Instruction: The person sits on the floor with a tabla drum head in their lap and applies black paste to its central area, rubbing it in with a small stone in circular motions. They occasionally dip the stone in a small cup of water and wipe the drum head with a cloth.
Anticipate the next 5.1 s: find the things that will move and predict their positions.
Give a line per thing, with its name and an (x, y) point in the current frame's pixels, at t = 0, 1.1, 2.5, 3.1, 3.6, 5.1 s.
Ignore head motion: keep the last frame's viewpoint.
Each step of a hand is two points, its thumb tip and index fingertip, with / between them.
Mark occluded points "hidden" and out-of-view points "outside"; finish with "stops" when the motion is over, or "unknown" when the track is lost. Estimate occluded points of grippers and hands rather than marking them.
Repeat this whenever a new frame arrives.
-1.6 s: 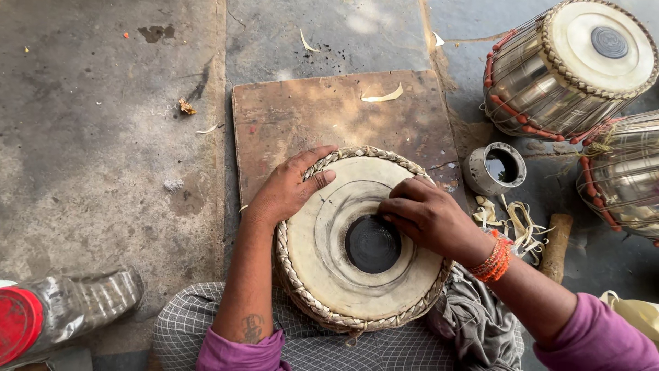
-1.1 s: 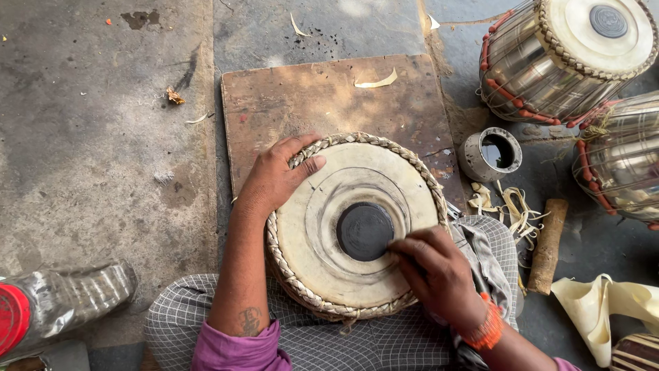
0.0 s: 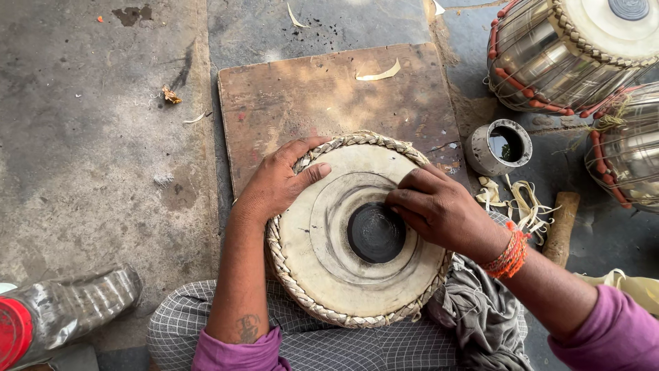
small dark rubbing stone: (394, 209) (403, 182) (421, 193) (383, 181) (401, 247) (420, 193)
left hand: (331, 170)/(324, 141) (331, 169)/(323, 133) (313, 162)/(290, 139) (334, 168)/(326, 135) (328, 166)/(322, 135) (313, 160)/(289, 155)
right hand: (394, 215)/(388, 200) (396, 190)/(392, 177) (409, 196)/(408, 185) (382, 186)/(374, 176) (397, 253)/(397, 239) (410, 197)/(410, 185)

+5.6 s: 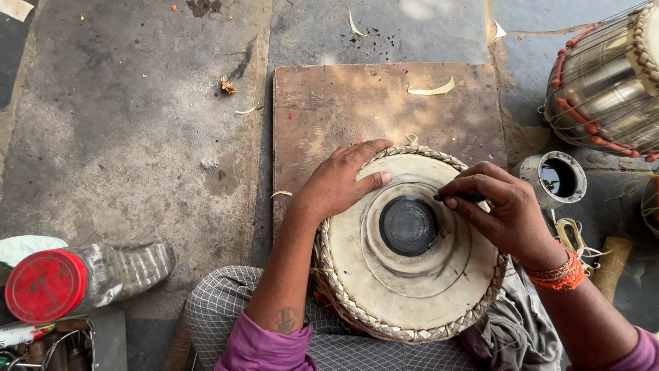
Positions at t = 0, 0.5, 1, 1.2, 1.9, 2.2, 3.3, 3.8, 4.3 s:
small dark rubbing stone: (456, 197) (424, 193) (441, 203) (447, 207) (469, 221) (456, 201) (443, 246) (466, 242) (411, 205)
left hand: (391, 179)/(388, 142) (389, 182)/(387, 146) (388, 186)/(384, 147) (388, 182)/(383, 147) (376, 168)/(358, 136) (391, 179)/(384, 145) (388, 179)/(380, 146) (373, 174)/(351, 151) (395, 176)/(387, 144)
right hand: (450, 205)/(446, 192) (421, 201)/(415, 188) (419, 210)/(411, 195) (438, 229)/(433, 213) (456, 225)/(456, 210) (448, 208)/(445, 193) (442, 253)/(440, 238) (459, 245)/(457, 233) (413, 212)/(406, 198)

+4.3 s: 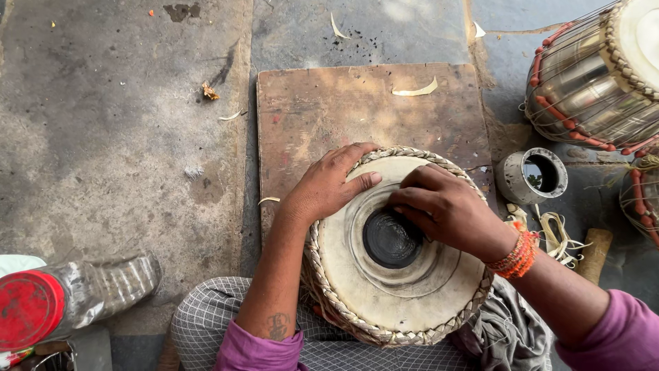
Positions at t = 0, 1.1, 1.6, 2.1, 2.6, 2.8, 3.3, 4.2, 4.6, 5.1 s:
small dark rubbing stone: (397, 208) (455, 217) (413, 210) (437, 234) (460, 257) (456, 249) (468, 185) (461, 225) (458, 243) (420, 219)
left hand: (381, 179)/(372, 147) (372, 175)/(362, 141) (377, 185)/(366, 149) (372, 186)/(360, 150) (369, 181)/(356, 146) (363, 179)/(345, 146) (375, 185)/(367, 143) stops
right hand: (400, 215)/(392, 201) (444, 221)/(442, 210) (410, 216)/(403, 203) (411, 232)/(395, 212) (458, 262)/(455, 252) (445, 247)/(446, 238) (462, 189)/(456, 183) (412, 238)/(399, 217) (462, 253)/(457, 241) (417, 229)/(410, 213)

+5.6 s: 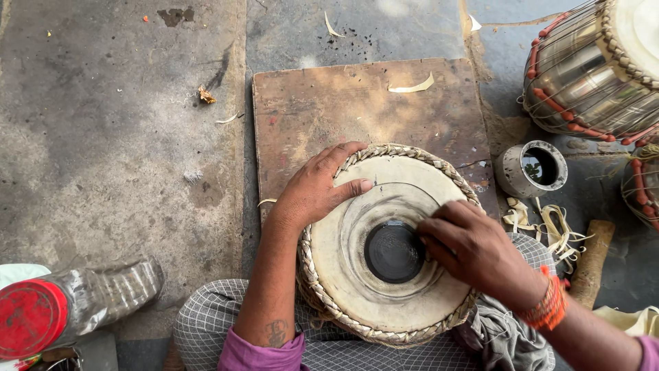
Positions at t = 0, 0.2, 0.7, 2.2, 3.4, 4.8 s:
small dark rubbing stone: (429, 253) (434, 267) (430, 211) (437, 207) (433, 208) (450, 211)
left hand: (372, 187)/(362, 146) (371, 185)/(358, 143) (367, 181)/(354, 139) (366, 182)/(353, 140) (368, 180)/(352, 142) (348, 193)/(318, 166)
right hand: (423, 245)/(418, 228) (434, 272)/(431, 258) (421, 220)/(418, 208) (427, 214)/(424, 200) (425, 217)/(418, 204) (439, 212)/(437, 202)

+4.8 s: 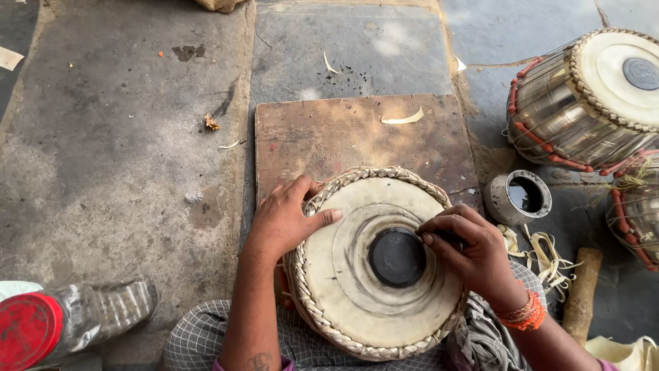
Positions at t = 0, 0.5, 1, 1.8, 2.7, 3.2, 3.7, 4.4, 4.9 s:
small dark rubbing stone: (438, 236) (402, 236) (443, 257) (423, 244) (410, 224) (421, 239) (439, 237) (426, 264) (430, 232)
left hand: (341, 217)/(314, 192) (363, 207)/(356, 172) (358, 197)/(351, 172) (359, 201)/(356, 173) (360, 206)/(355, 171) (355, 210)/(351, 176) (347, 196)/(319, 177) (357, 207)/(355, 176) (357, 193)/(336, 157)
right hand: (427, 238)/(425, 228) (403, 242)/(395, 229) (435, 263)/(432, 253) (423, 252)/(417, 239) (404, 232)/(398, 220) (420, 247)/(415, 234) (427, 240)/(427, 229) (424, 269)/(421, 255) (421, 236)/(418, 224)

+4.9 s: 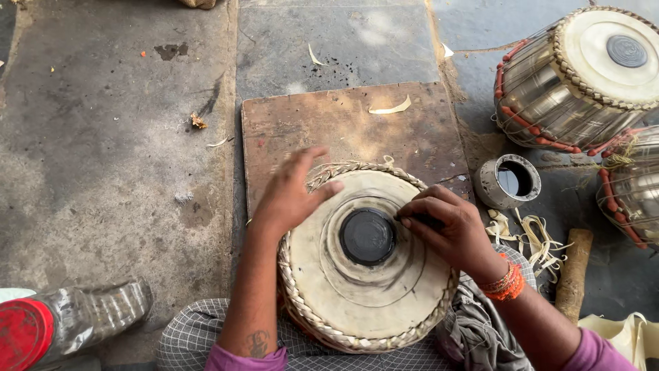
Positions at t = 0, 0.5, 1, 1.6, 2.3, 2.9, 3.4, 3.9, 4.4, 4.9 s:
small dark rubbing stone: (416, 220) (388, 213) (397, 288) (398, 208) (400, 288) (407, 218) (377, 224) (406, 274) (414, 226) (384, 235)
left hand: (342, 184)/(321, 150) (352, 202)/(345, 168) (347, 192)/(333, 161) (352, 196)/(342, 164) (351, 195)/(336, 165) (354, 198)/(340, 165) (354, 201)/(344, 168) (351, 200)/(336, 168) (342, 188)/(319, 151) (350, 201)/(341, 165)
right hand: (407, 224)/(404, 213) (386, 220)/(378, 207) (396, 291)/(395, 280) (391, 217)/(385, 204) (399, 294)/(397, 279) (397, 225)/(393, 213) (375, 234)/(369, 219) (405, 281)/(402, 267) (404, 233)/(400, 221) (386, 245)/(376, 229)

